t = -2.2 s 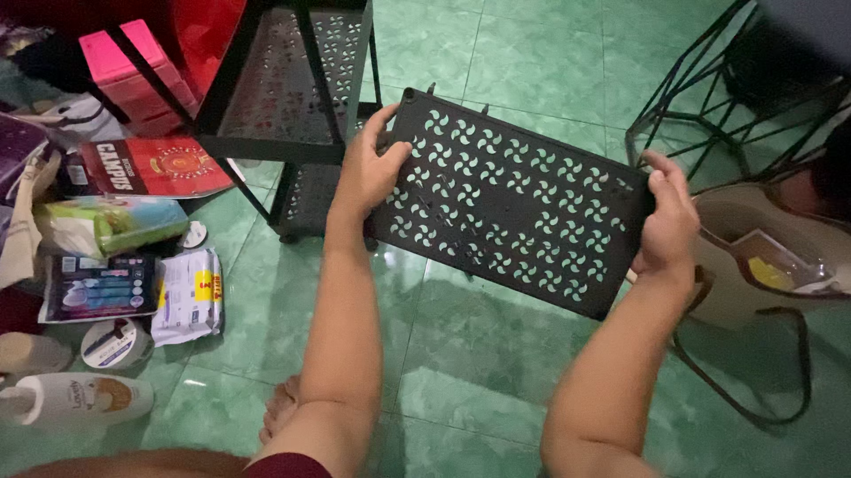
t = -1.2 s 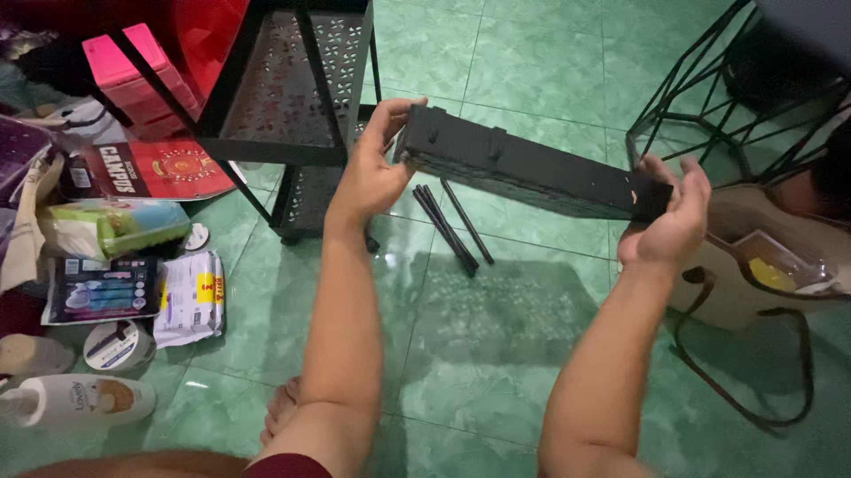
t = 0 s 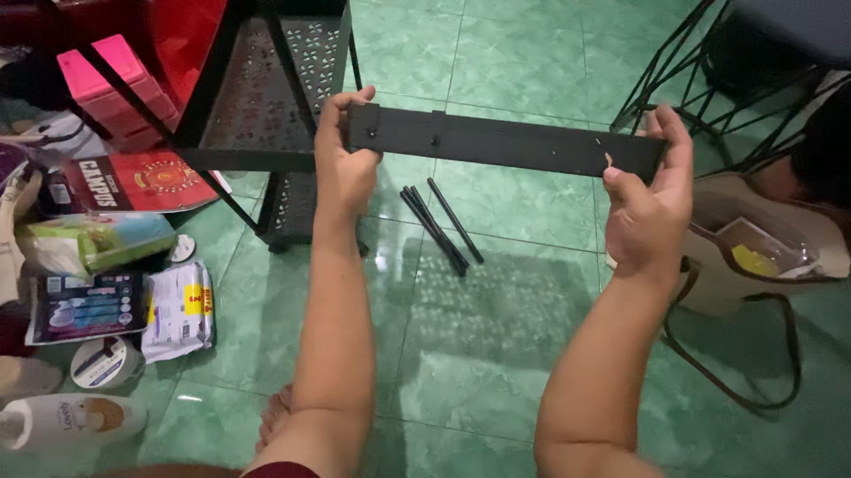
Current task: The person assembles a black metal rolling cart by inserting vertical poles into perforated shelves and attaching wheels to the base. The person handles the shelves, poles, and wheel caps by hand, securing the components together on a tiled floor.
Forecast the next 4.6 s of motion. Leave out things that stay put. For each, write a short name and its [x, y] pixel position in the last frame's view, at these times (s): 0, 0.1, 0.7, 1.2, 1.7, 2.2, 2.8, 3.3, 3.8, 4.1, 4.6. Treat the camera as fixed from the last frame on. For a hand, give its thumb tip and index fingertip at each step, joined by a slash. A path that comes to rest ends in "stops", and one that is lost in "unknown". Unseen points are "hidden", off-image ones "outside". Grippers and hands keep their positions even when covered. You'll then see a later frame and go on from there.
black perforated shelf tray: [505, 143] [504, 143] [501, 142] [504, 143] [503, 143] [504, 144] [520, 162] [483, 184] [459, 144] [465, 130] [509, 127]
black metal pole: [440, 227] [440, 227] [440, 227] [440, 227] [440, 227] [440, 227] [440, 227] [440, 227] [440, 227] [440, 227] [450, 251]
left hand: [376, 145]/[368, 106] [376, 146]/[366, 107] [374, 142]/[361, 101] [379, 143]/[365, 107] [375, 149]/[360, 104] [377, 154]/[365, 114] [412, 183]/[416, 135] [431, 173]/[421, 130] [422, 133]/[390, 107] [394, 116]/[372, 97] [382, 105]/[383, 103]
right hand: [614, 175]/[662, 111] [612, 174]/[660, 112] [616, 175]/[655, 112] [612, 163]/[658, 117] [630, 178]/[664, 107] [637, 161]/[663, 116] [671, 161]/[675, 136] [618, 157]/[603, 156] [570, 197]/[564, 195] [473, 246]/[480, 240] [461, 264]/[469, 259]

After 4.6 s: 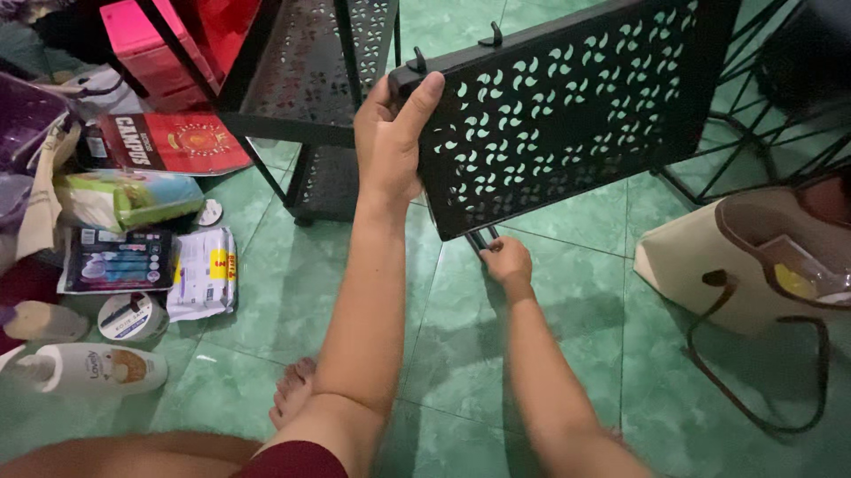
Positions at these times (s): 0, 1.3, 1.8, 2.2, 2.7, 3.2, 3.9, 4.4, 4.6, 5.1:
black perforated shelf tray: [565, 113] [504, 110] [500, 115] [495, 112] [488, 116] [476, 115] [471, 79] stops
black metal pole: [481, 239] [689, 109] [589, 137] [602, 140] [599, 157] [589, 155] [561, 171] [559, 180] [559, 181] [553, 174]
left hand: [434, 81]/[432, 79] [468, 97]/[441, 81] [469, 102]/[435, 82] [472, 104]/[435, 78] [467, 102]/[427, 79] [456, 107]/[424, 84] [474, 108]/[425, 63] [471, 109]/[426, 63] [469, 107]/[423, 61] [464, 102]/[419, 56]
right hand: [482, 253]/[491, 249] [777, 175]/[778, 164] [693, 158]/[691, 148] [700, 161]/[700, 149] [679, 184]/[670, 167] [665, 177]/[651, 163] [594, 199]/[590, 193] [593, 199]/[578, 221] [591, 201]/[572, 222] [588, 196]/[580, 196]

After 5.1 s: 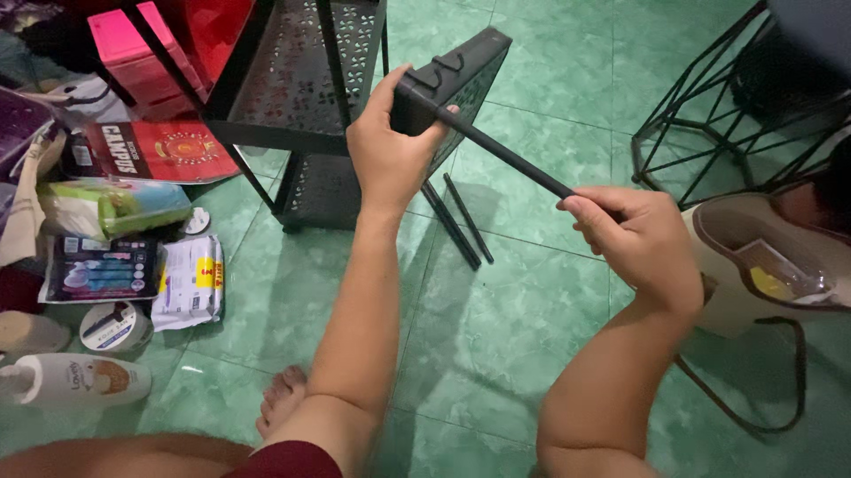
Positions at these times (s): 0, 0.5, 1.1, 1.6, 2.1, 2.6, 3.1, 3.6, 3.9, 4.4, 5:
black perforated shelf tray: [457, 86] [442, 90] [457, 91] [492, 134] [503, 116] [467, 109] [580, 116] [565, 119] [574, 121] [600, 108] [620, 100]
black metal pole: [525, 167] [505, 163] [493, 158] [493, 241] [496, 233] [595, 182] [719, 229] [611, 228] [612, 226] [630, 221] [644, 218]
left hand: [452, 108]/[409, 65] [450, 110]/[408, 65] [470, 122]/[432, 72] [496, 159]/[492, 98] [491, 149]/[476, 90] [467, 118]/[424, 76] [450, 94]/[447, 89] [458, 97]/[454, 94] [454, 97]/[454, 94] [485, 185]/[473, 120] [489, 139]/[485, 102]
right hand: [571, 200]/[564, 200] [540, 191]/[536, 195] [514, 186]/[518, 197] [501, 186]/[499, 228] [477, 177]/[474, 217] [562, 171]/[569, 188] [730, 162]/[747, 175] [636, 158]/[617, 178] [648, 159]/[629, 183] [687, 154]/[656, 171] [711, 158]/[673, 165]

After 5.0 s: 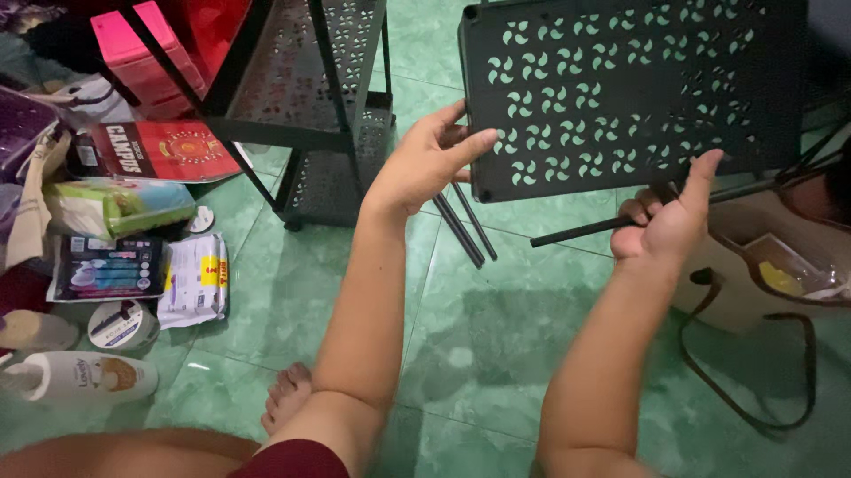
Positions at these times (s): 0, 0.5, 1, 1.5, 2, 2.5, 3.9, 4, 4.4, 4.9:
black perforated shelf tray: [628, 93] [615, 78] [552, 85] [535, 102] [522, 98] [511, 103] [538, 153] [536, 162] [536, 170] [562, 131]
black metal pole: [652, 215] [636, 210] [654, 216] [657, 229] [636, 226] [631, 214] [580, 223] [581, 225] [586, 236] [599, 231]
left hand: [492, 134]/[488, 97] [490, 124]/[456, 58] [505, 148]/[468, 75] [502, 149]/[460, 92] [493, 144]/[451, 89] [494, 151]/[457, 92] [517, 215]/[535, 159] [517, 214]/[540, 167] [520, 228]/[552, 188] [515, 195]/[469, 139]
right hand: [722, 153]/[683, 160] [711, 148]/[663, 160] [757, 173]/[700, 191] [768, 221]/[676, 226] [740, 209]/[655, 220] [729, 190]/[649, 207] [626, 156]/[574, 174] [636, 158]/[585, 176] [615, 171]/[591, 186] [630, 193]/[612, 190]

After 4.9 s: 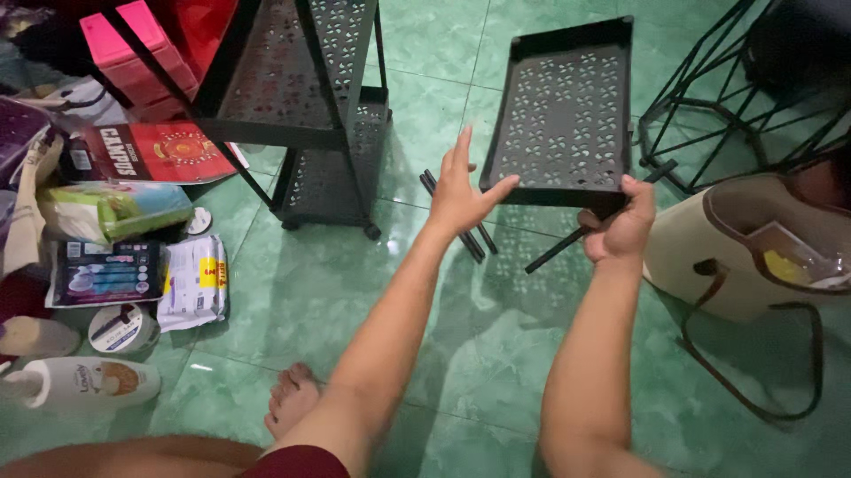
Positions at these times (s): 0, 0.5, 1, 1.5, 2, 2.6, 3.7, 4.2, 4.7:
black perforated shelf tray: [561, 117] [544, 134] [536, 177] [537, 176] [545, 139] stops
black rolling cart: [295, 88] [295, 88] [295, 88] [295, 88] [295, 88] [295, 88] [333, 111] [420, 104] [510, 86]
black metal pole: [600, 218] [589, 222] [567, 251] [559, 264] [567, 261] [466, 234] [440, 252] stops
left hand: [513, 184]/[465, 128] [505, 203]/[484, 156] [496, 246]/[483, 200] [454, 166]/[447, 155] [400, 121]/[399, 110] [335, 96]/[290, 75] [278, 64]/[267, 42] [279, 14]/outside [413, 33]/outside
right hand: [630, 178]/[612, 176] [611, 181]/[597, 181] [604, 215]/[587, 214] [587, 223]/[571, 228] [582, 239]/[592, 243] [467, 213]/[470, 189] [414, 206]/[395, 208] [492, 183]/[496, 178] [570, 165]/[571, 172]

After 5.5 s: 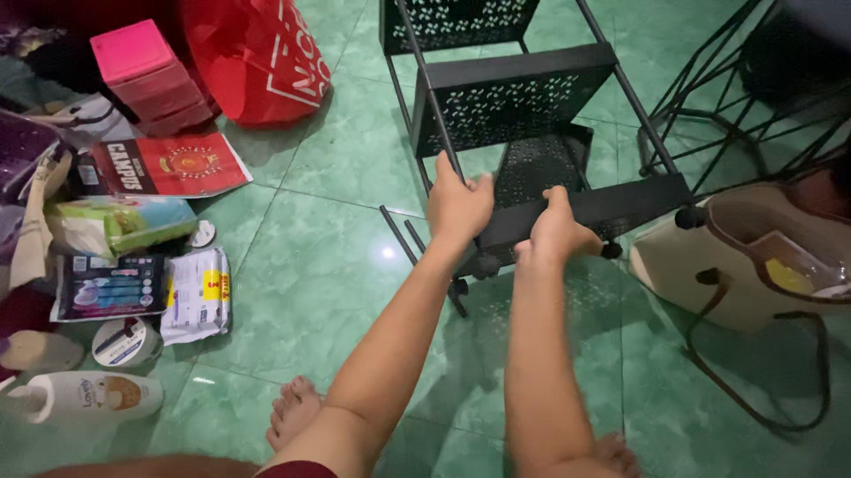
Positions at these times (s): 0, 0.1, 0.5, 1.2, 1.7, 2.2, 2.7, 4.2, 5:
black rolling cart: [519, 113] [524, 112] [533, 124] [528, 124] [523, 115] stops
black caster wheel: [485, 264] [485, 264] [485, 264] [485, 264] [485, 264] [411, 182] [400, 181] [430, 183] [464, 172]
left hand: [486, 177]/[446, 153] [485, 179]/[449, 153] [488, 177]/[467, 163] [470, 142]/[457, 137] [439, 123]/[440, 117] [436, 176]/[417, 162] [425, 184]/[408, 171] [437, 204]/[444, 166] [462, 187]/[472, 138]
right hand: [552, 189]/[581, 226] [551, 193]/[584, 235] [547, 199]/[569, 236] [524, 191]/[545, 223] [516, 188]/[523, 192] [512, 202]/[522, 206] [474, 209]/[469, 213] [458, 196]/[456, 173] [482, 191]/[492, 172]

